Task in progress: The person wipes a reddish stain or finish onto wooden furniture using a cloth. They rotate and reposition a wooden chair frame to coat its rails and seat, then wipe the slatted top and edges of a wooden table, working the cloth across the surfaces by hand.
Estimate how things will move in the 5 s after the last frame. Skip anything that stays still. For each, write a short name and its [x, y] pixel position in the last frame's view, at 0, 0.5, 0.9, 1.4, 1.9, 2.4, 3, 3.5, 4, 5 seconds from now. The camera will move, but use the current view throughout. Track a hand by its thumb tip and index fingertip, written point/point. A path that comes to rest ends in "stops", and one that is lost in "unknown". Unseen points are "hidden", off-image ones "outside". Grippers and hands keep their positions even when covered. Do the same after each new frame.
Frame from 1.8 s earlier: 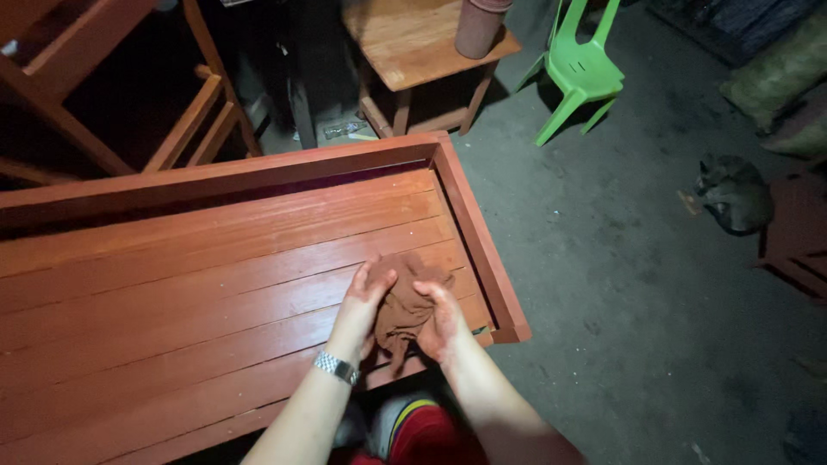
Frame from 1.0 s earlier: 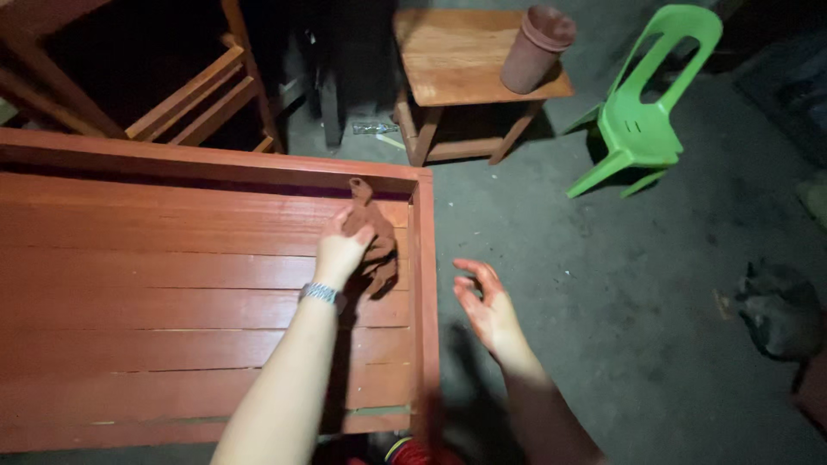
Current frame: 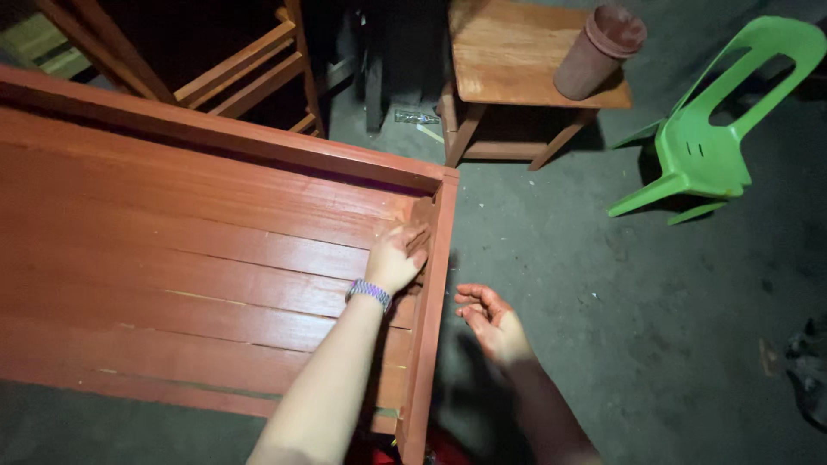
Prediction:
reddish-brown cloth rag: [419, 232] [361, 275] [357, 299] [345, 227] [267, 193] [304, 216] [461, 238] [476, 226] [243, 249] [437, 277]
left hand: [421, 253]/[422, 228] [325, 268]/[334, 239] [322, 283]/[338, 262] [262, 296]/[270, 280] [192, 287]/[200, 269] [235, 279]/[246, 267] [279, 274]/[292, 264] [286, 274]/[299, 267] [195, 256]/[230, 252] [261, 272]/[288, 274]
right hand: [466, 311]/[460, 291] [436, 290]/[434, 266] [354, 286]/[370, 252] [335, 226]/[354, 195] [230, 218]/[260, 181] [283, 243]/[278, 214] [444, 245]/[461, 220] [460, 247]/[468, 232] [225, 270]/[219, 254] [414, 287]/[431, 267]

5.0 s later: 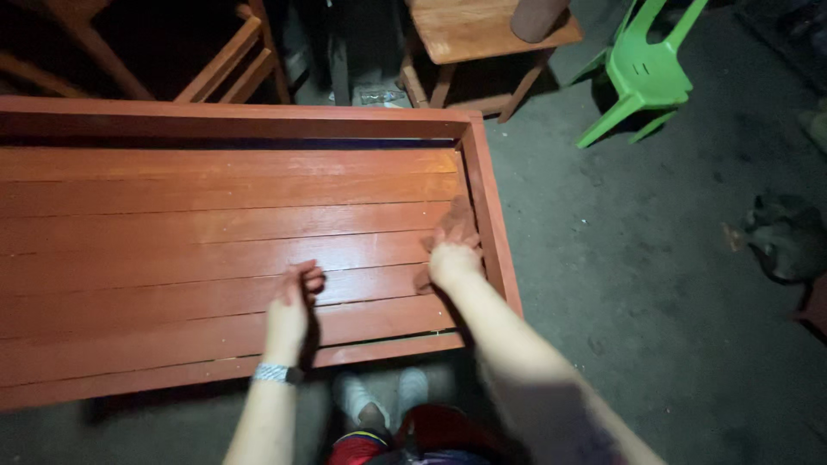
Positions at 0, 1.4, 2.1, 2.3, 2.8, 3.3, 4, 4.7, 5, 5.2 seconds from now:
reddish-brown cloth rag: [450, 235] [191, 308] [338, 289] [387, 283] [427, 310] [392, 318] [173, 399] [222, 324] [193, 343] [177, 376]
left hand: [290, 270]/[313, 267] [218, 316]/[186, 290] [373, 315]/[342, 284] [415, 308]/[394, 282] [411, 289]/[408, 283] [338, 327]/[348, 312] outside/[72, 392] [119, 368]/[127, 335] [107, 375]/[101, 354] [137, 374]/[148, 350]
right hand: [432, 250]/[441, 228] [342, 290]/[327, 249] [386, 282]/[369, 260] [410, 281]/[389, 261] [410, 267]/[391, 255] [389, 265]/[377, 260] [399, 151]/[387, 150] [218, 292]/[202, 278] [182, 310]/[146, 274] [143, 355]/[106, 309]

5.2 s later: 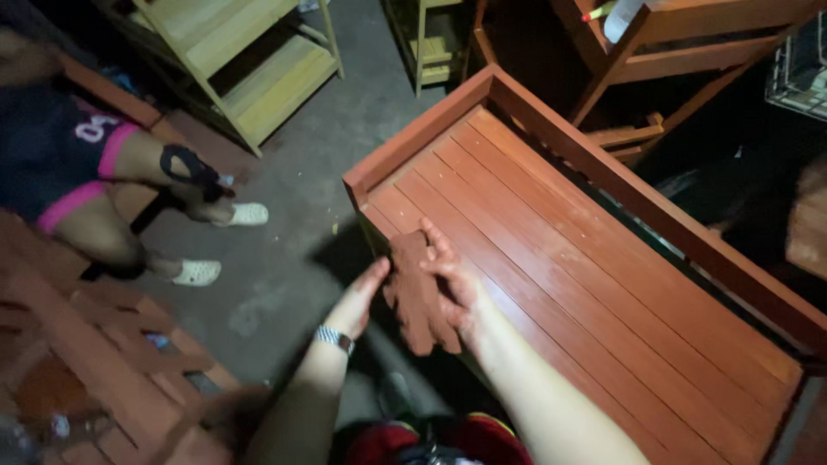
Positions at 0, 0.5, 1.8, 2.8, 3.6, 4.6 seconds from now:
reddish-brown cloth rag: [417, 292] [391, 305] [358, 305] [357, 302] [384, 293] [384, 282]
left hand: [383, 264]/[390, 254] [364, 268]/[379, 256] [363, 291]/[375, 275] [368, 283]/[376, 281] [392, 272]/[395, 274] [384, 269]/[390, 272]
right hand: [423, 265]/[420, 220] [400, 271]/[383, 268] [384, 276]/[399, 247] [389, 265]/[402, 247] [405, 246]/[416, 253] [410, 239]/[420, 251]

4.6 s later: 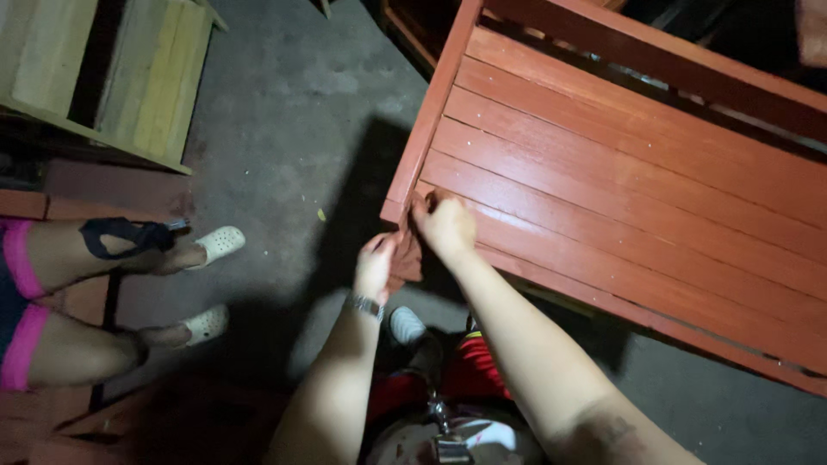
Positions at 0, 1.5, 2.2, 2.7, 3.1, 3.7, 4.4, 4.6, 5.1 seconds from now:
reddish-brown cloth rag: [406, 253] [376, 255] [405, 265] [360, 279] [410, 275] [408, 249] [419, 203] [426, 209] [596, 266]
left hand: [396, 238]/[404, 239] [356, 242]/[383, 227] [375, 248]/[385, 244] [322, 248]/[357, 245] [367, 254]/[396, 253] [382, 258]/[398, 238] [341, 236]/[362, 243] [356, 230]/[374, 237] [420, 257]/[431, 258]
right hand: [416, 201]/[429, 207] [402, 210]/[400, 200] [440, 235]/[440, 223] [380, 292]/[379, 280] [453, 250]/[421, 241] [406, 279]/[419, 236] [376, 230]/[380, 200] [393, 240]/[393, 211] [567, 289]/[572, 265]

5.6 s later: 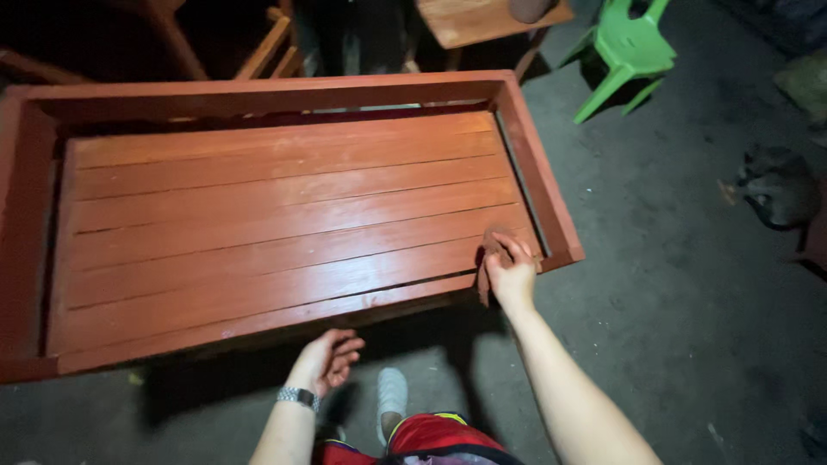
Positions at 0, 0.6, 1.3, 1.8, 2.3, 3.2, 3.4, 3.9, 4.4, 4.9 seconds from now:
reddish-brown cloth rag: [498, 256] [533, 273] [542, 225] [511, 251] [520, 230] [522, 211] [517, 201] [444, 180] [300, 224] [158, 224]
partly red-stained wooden shelf rack: [291, 220] [291, 220] [291, 220] [291, 220] [444, 161] [419, 159] [338, 162] [177, 211] [146, 210] [138, 240]
left hand: [338, 331]/[353, 332] [412, 274]/[418, 282] [512, 203]/[513, 192] [476, 207]/[472, 201] [506, 222]/[499, 213] [498, 205]/[498, 198] [499, 201]/[489, 199] [372, 151]/[364, 159] [29, 121]/[95, 111] outside/[12, 351]
right hand: [495, 256]/[498, 237] [590, 271]/[555, 244] [583, 204]/[552, 195] [545, 229]/[522, 223] [553, 214]/[533, 206] [551, 185]/[522, 175] [549, 171]/[515, 161] [478, 143]/[430, 128] [307, 196]/[291, 152] [152, 189]/[128, 136]

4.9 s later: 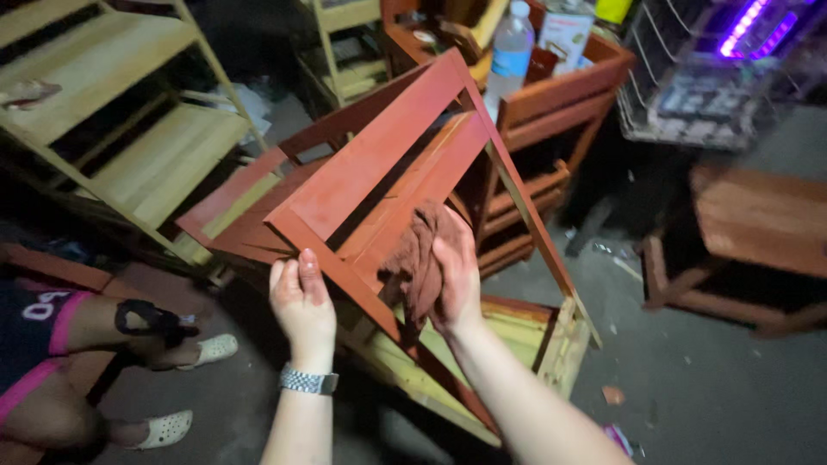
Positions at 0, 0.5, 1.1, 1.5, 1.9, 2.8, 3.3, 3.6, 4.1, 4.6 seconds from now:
reddish-brown cloth rag: [419, 262] [368, 216] [439, 101] [449, 134] [432, 120] [453, 130] [421, 180] [369, 235] [403, 245] [317, 218]
partly red-stained wooden shelf rack: [388, 258] [396, 259] [364, 251] [357, 251] [377, 254] [380, 247] [376, 252] [383, 246] [385, 239] [387, 234]
left hand: [310, 257]/[310, 279] [275, 269]/[286, 275] [236, 262]/[252, 266] [225, 259]/[243, 262] [252, 262]/[264, 267] [257, 250]/[269, 253] [255, 253]/[266, 254] [253, 248]/[263, 254] [264, 237]/[263, 232] [214, 252]/[251, 224]
right hand: [433, 243]/[439, 207] [348, 256]/[341, 224] [424, 122]/[429, 88] [445, 107]/[450, 79] [427, 129]/[414, 107] [441, 104]/[438, 85] [386, 150]/[384, 126] [335, 207]/[339, 184] [401, 207]/[378, 174] [273, 289]/[273, 226]

